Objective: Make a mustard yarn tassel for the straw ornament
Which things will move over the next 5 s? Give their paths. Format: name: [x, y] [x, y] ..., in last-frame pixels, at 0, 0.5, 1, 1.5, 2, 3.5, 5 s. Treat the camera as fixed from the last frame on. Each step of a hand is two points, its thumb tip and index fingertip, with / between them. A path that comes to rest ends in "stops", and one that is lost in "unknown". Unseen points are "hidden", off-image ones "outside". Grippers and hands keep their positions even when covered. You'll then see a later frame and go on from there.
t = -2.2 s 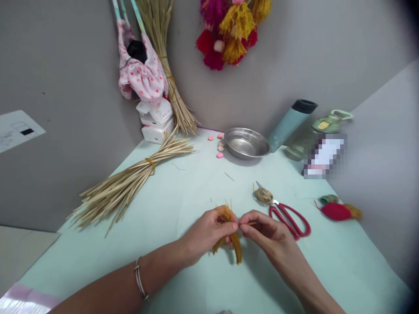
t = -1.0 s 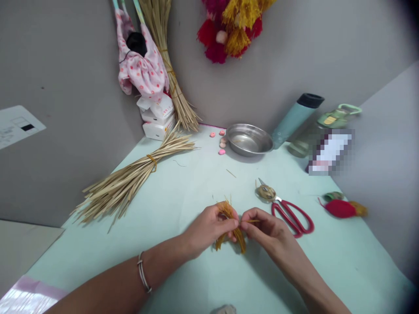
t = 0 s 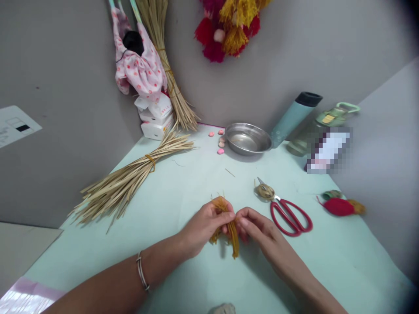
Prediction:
mustard yarn tassel: [228, 222] [228, 223] [227, 223] [232, 231] [229, 224] [229, 221] [230, 226]
left hand: [239, 213]/[234, 218] [238, 216]/[233, 219] [235, 215]/[231, 217] [245, 231]/[239, 230] [240, 215]/[237, 220] [240, 218]/[236, 218] [244, 223]/[237, 223]
right hand: [239, 217]/[240, 231] [248, 215]/[243, 213] [258, 211]/[250, 201] [245, 218]/[246, 226] [241, 220]/[245, 237] [241, 217]/[242, 227] [245, 212]/[246, 219]

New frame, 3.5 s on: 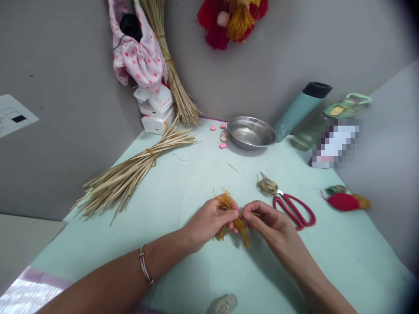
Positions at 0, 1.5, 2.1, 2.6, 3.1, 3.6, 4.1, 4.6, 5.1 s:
mustard yarn tassel: [232, 215] [233, 220] [232, 218] [229, 217] [232, 221] [236, 226] [232, 217] stops
left hand: [244, 212]/[239, 212] [248, 217]/[240, 217] [244, 213]/[238, 214] [238, 212]/[235, 213] [244, 218]/[239, 218] [252, 225]/[246, 227] [244, 210]/[240, 214] [244, 214]/[240, 218] [249, 218]/[241, 219]
right hand: [245, 212]/[245, 221] [249, 206]/[249, 213] [249, 210]/[243, 205] [253, 213]/[243, 208] [243, 215]/[242, 222] [255, 206]/[246, 207] [246, 211]/[245, 220] [243, 213]/[244, 220] [245, 211]/[248, 228]

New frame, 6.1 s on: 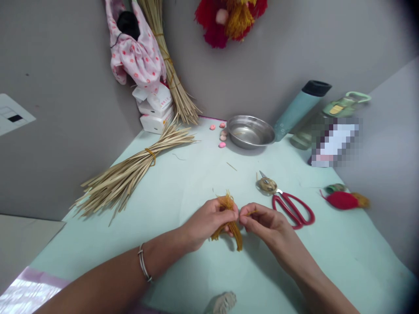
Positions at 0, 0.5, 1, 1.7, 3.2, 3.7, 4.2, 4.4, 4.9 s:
left hand: [242, 215]/[237, 217] [245, 218]/[239, 218] [243, 213]/[238, 215] [242, 209]/[239, 215] [243, 208]/[240, 211] [244, 210]/[243, 217] [246, 215]/[239, 212] [245, 215]/[239, 215] [240, 207]/[237, 210]
right hand: [239, 215]/[241, 221] [240, 215]/[242, 221] [241, 215]/[242, 221] [239, 216]/[242, 223] [246, 208]/[245, 216] [243, 212]/[247, 225] [241, 214]/[241, 223] [245, 213]/[245, 221] [234, 223]/[236, 231]

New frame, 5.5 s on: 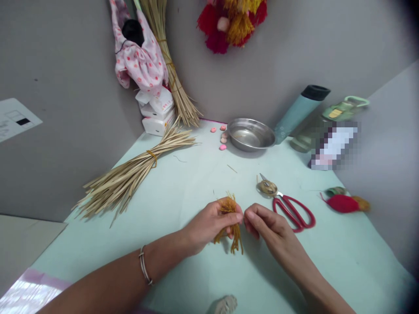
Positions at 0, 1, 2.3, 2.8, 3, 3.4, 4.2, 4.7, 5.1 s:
left hand: [247, 215]/[241, 217] [240, 221]/[238, 220] [238, 210]/[234, 212] [235, 213]/[233, 213] [237, 213]/[233, 214] [243, 223]/[239, 222] [242, 211]/[241, 215] stops
right hand: [246, 211]/[252, 230] [239, 218]/[241, 224] [250, 221]/[233, 215] [252, 218]/[237, 211] [258, 209]/[252, 201] [243, 217]/[244, 229] [239, 218]/[239, 225] [239, 220]/[240, 228] [239, 219]/[238, 229]

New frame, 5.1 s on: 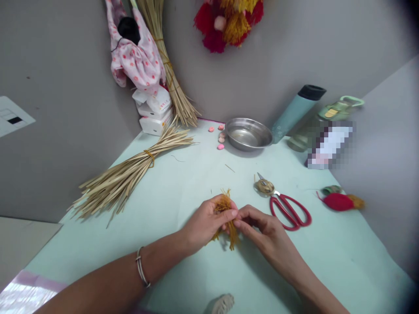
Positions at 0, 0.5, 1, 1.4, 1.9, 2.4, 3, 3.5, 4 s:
left hand: [240, 210]/[237, 213] [245, 217]/[240, 216] [246, 218]/[240, 219] [244, 213]/[239, 216] [243, 215]/[239, 217] [244, 220]/[238, 220] [245, 219]/[239, 219] [243, 218]/[237, 217] [242, 217]/[236, 219]
right hand: [236, 218]/[236, 228] [247, 213]/[248, 214] [251, 208]/[247, 211] [244, 212]/[245, 222] [243, 216]/[245, 217] [241, 217]/[243, 217] [242, 214]/[248, 232] [240, 215]/[242, 224] [239, 218]/[243, 224]

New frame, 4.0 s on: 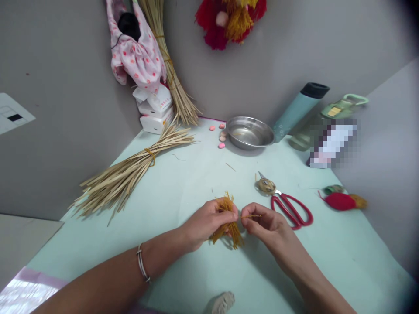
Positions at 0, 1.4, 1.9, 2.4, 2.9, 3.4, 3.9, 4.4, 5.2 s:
left hand: [243, 216]/[237, 218] [244, 216]/[238, 218] [243, 220]/[238, 221] [243, 220]/[239, 221] [242, 218]/[237, 218] [240, 208]/[235, 210] [236, 206]/[232, 210] [239, 208]/[233, 211] [247, 220]/[245, 224]
right hand: [240, 217]/[243, 223] [241, 214]/[241, 218] [239, 217]/[241, 219] [241, 216]/[244, 216] [240, 216]/[245, 217] [240, 215]/[244, 217] [242, 218]/[235, 219] [255, 206]/[251, 200] [254, 205]/[248, 199]

